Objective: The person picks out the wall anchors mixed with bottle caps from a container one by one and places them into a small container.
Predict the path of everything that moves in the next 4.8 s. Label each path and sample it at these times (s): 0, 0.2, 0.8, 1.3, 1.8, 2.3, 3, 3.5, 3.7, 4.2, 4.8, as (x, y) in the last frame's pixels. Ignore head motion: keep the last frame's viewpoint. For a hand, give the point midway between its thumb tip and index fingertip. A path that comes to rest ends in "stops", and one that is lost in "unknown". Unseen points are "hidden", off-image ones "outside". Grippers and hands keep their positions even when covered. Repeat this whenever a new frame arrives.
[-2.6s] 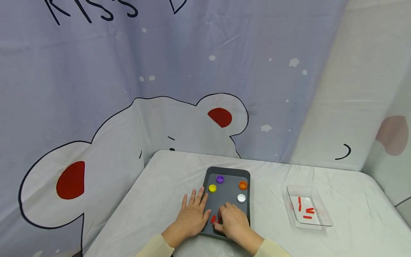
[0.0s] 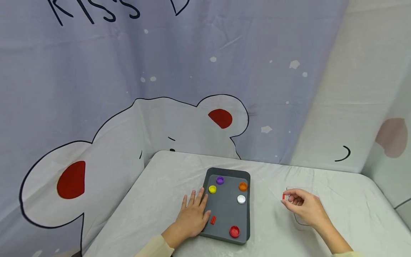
red wall anchor: (283, 196) (291, 194) (298, 195) (294, 204) stops
right hand: (280, 197) (286, 195) (295, 192) (282, 190) (258, 197) (238, 204) (218, 211) (212, 217) stops

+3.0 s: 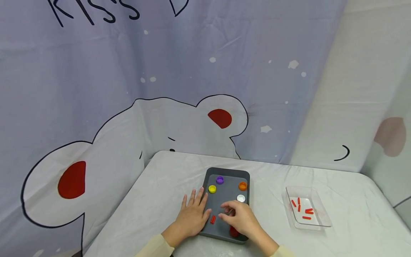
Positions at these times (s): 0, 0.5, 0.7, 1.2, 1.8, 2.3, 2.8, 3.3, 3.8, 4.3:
red wall anchor: (214, 220) (214, 220) (214, 220) (214, 220) (215, 218) (216, 212) (224, 203) (236, 198) (248, 196) (261, 194)
right hand: (217, 210) (212, 217) (211, 219) (211, 218) (213, 218) (215, 213) (221, 204) (233, 199) (244, 197) (258, 196)

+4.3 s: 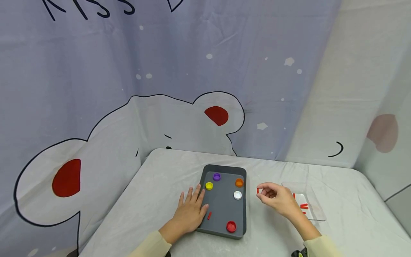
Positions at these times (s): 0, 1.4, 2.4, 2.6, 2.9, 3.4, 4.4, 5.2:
red wall anchor: (258, 191) (301, 187) (297, 201) stops
right hand: (254, 192) (296, 187) (294, 185) (284, 185) (267, 188) (243, 194) (217, 202) (208, 214)

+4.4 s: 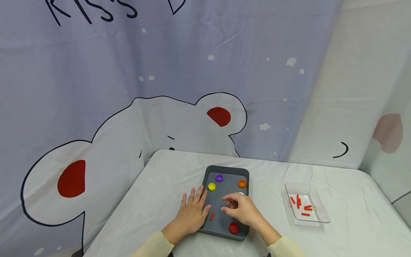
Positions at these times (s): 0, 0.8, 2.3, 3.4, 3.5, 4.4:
red wall anchor: (212, 216) (212, 216) (215, 214) (250, 199) (254, 198) (292, 194)
right hand: (219, 203) (211, 215) (213, 215) (247, 200) (251, 199) (286, 194)

